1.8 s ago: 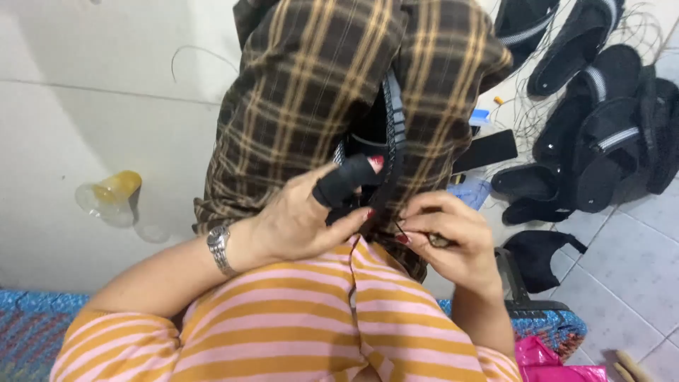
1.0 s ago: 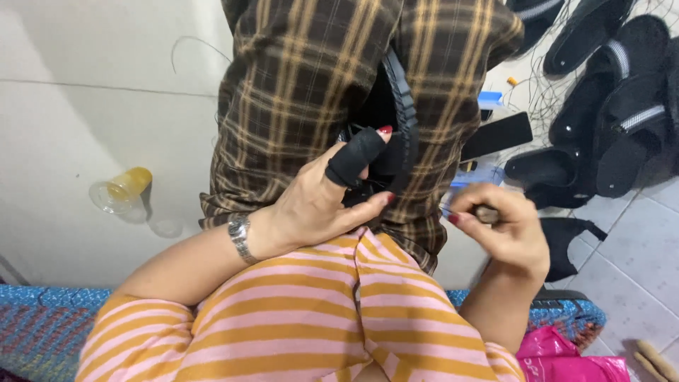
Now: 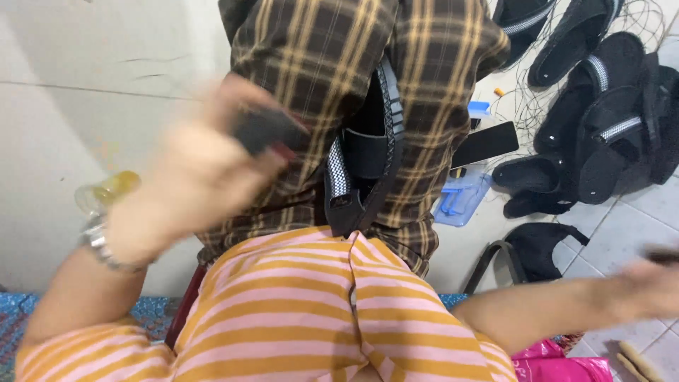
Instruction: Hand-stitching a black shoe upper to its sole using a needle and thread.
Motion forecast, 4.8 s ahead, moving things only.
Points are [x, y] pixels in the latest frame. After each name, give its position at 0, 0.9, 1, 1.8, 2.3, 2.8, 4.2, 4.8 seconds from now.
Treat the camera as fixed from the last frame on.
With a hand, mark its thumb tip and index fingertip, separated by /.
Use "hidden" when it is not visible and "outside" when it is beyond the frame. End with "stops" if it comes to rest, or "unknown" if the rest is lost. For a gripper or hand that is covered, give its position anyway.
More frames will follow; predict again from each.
black sandal with checkered strap: [366, 149] [366, 149] [366, 149] [366, 149] [366, 149] [387, 144] [368, 151] [368, 151]
wooden-handled stitching awl: [660, 255] [435, 264] [442, 222] [412, 296] [429, 208] [436, 209] [416, 205] [404, 198]
black stitching thread: [329, 175] [369, 212] [362, 203] [362, 247] [166, 127] [185, 114] [361, 181] [366, 194]
left hand: [278, 156]/[276, 116] [346, 176]/[351, 200] [327, 178]/[330, 199] [354, 229]/[374, 235] [178, 111]/[147, 105] [390, 170]/[361, 124] [327, 205]/[289, 194] [348, 194]/[324, 197]
right hand: [635, 205]/[634, 197] [394, 257]/[388, 259] [425, 215]/[422, 197] [368, 295]/[361, 283] [422, 224]/[397, 191] [429, 229]/[401, 185] [403, 218]/[397, 198] [401, 201]/[400, 193]

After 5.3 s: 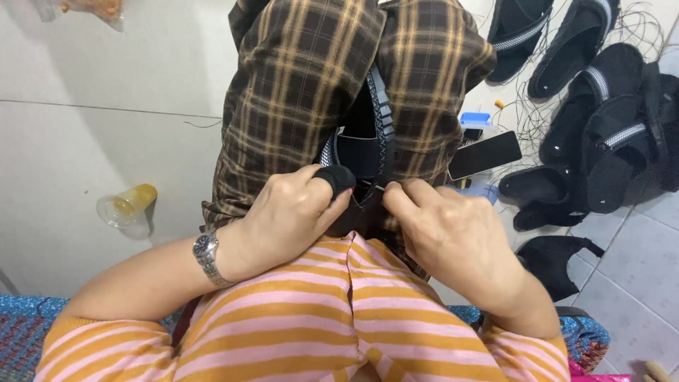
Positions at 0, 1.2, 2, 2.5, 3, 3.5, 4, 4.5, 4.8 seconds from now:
black sandal with checkered strap: [362, 151] [367, 129] [351, 146] [351, 146] [351, 146] [351, 146] [368, 140] [374, 139] [365, 153]
wooden-handled stitching awl: [395, 194] [436, 216] [419, 210] [410, 207] [416, 224] [425, 194] [425, 205] [408, 192] [396, 191]
black stitching thread: [362, 188] [385, 205] [355, 210] [338, 213] [367, 187] [171, 95] [190, 89] stops
left hand: [348, 193]/[332, 191] [371, 192]/[361, 145] unknown
right hand: [411, 212]/[396, 193] [413, 218]/[415, 221] unknown

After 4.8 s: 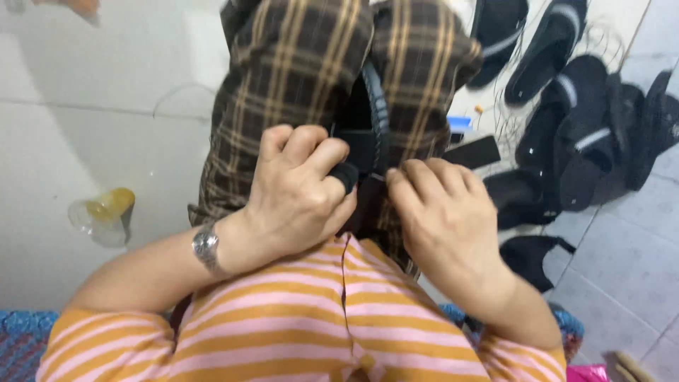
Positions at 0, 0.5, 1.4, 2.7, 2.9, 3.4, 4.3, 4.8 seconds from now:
wooden-handled stitching awl: [393, 181] [426, 202] [399, 168] [387, 171] [390, 176] [432, 199] [448, 191] [415, 226]
black stitching thread: [186, 87] [342, 177] [356, 175] [348, 186] [355, 182] [380, 190] [390, 194] [303, 215]
left hand: [361, 184]/[333, 181] [325, 184]/[349, 171] [349, 188]/[346, 189] [339, 175]/[329, 178] [346, 190]/[346, 186] [347, 196]/[346, 149] [276, 161]/[265, 119] [295, 238]/[317, 193]
right hand: [404, 187]/[392, 170] [318, 204]/[323, 214] [399, 174]/[399, 164] [400, 178]/[407, 185] [405, 194]/[386, 166] [395, 200]/[404, 184] [420, 204]/[420, 204] [374, 222]/[359, 210]

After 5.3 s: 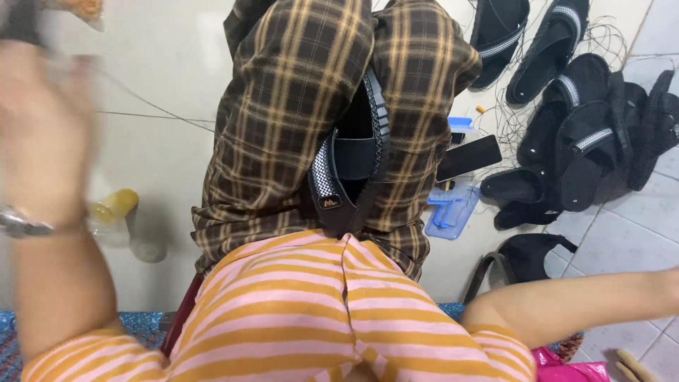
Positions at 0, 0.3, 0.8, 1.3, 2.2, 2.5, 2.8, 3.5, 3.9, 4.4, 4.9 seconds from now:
wooden-handled stitching awl: [423, 212] [428, 202] [414, 197] [415, 195] [418, 191] [420, 194] [422, 197] [429, 206] [429, 206] [429, 206] [408, 175]
black stitching thread: [159, 106] [345, 189] [366, 171] [233, 199] [195, 134] [195, 134] [232, 149] [313, 182] [328, 227] [348, 219] [360, 179]
right hand: [633, 200]/[664, 214] [405, 189]/[410, 170] [381, 175]/[386, 194] [439, 257]/[405, 236] [421, 215]/[388, 168] [413, 200]/[380, 167] [391, 216]/[383, 193] [348, 201]/[331, 173] [350, 231]/[340, 217] [350, 280]/[355, 267] [398, 171]/[423, 176]

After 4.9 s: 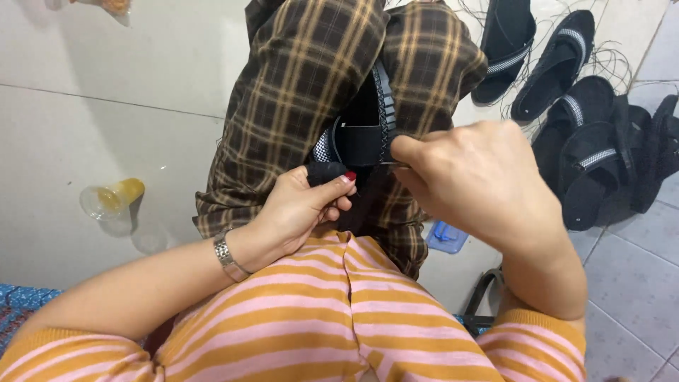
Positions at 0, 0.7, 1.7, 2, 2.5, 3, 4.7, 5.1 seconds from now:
wooden-handled stitching awl: [408, 166] [404, 171] [394, 163] [416, 176] [455, 200] [496, 184] [471, 189] [424, 182]
black stitching thread: [363, 175] [363, 178] [360, 173] [364, 193] [403, 193] [408, 201] [382, 180] [362, 176]
left hand: [351, 179]/[348, 186] [350, 180]/[347, 192] [346, 174]/[344, 180] [347, 183]/[350, 183] [367, 176]/[361, 163] [376, 174]/[361, 162] [298, 186]/[286, 163] [324, 198]/[305, 175]
right hand: [399, 163]/[424, 169] [421, 180]/[416, 184] [392, 163]/[409, 163] [438, 209]/[396, 175] [404, 207]/[411, 194] [449, 192]/[449, 192] [457, 183]/[463, 148] [393, 163]/[395, 169]

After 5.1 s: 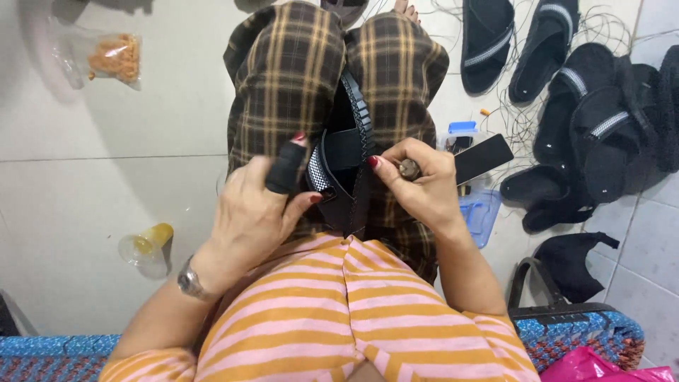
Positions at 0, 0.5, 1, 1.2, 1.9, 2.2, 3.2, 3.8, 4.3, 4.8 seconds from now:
black sandal with checkered strap: [343, 154] [343, 154] [344, 152] [351, 157] [355, 164] [353, 154] [333, 143] [357, 131] [356, 124] [358, 125]
wooden-handled stitching awl: [407, 168] [416, 166] [354, 209] [358, 218] [363, 235] [462, 165] [415, 147] [417, 177] [409, 182] [388, 174]
black stitching thread: [355, 175] [355, 177] [344, 146] [350, 152] hidden hidden hidden hidden hidden hidden
left hand: [316, 200]/[296, 182] [280, 215]/[282, 217] [341, 127]/[321, 132] [348, 132]/[326, 135] [347, 168]/[341, 165] [330, 146]/[326, 143] [71, 125]/[23, 80] [358, 145]/[293, 125] [369, 142]/[308, 122] [373, 147]/[313, 127]
right hand: [378, 156]/[380, 161] [383, 153]/[388, 152] [357, 182]/[345, 172] [363, 193]/[352, 180] [364, 207]/[348, 203] [423, 150]/[421, 133] [402, 148]/[387, 113] [411, 191]/[381, 154] [404, 205]/[379, 156] [391, 198]/[384, 164]

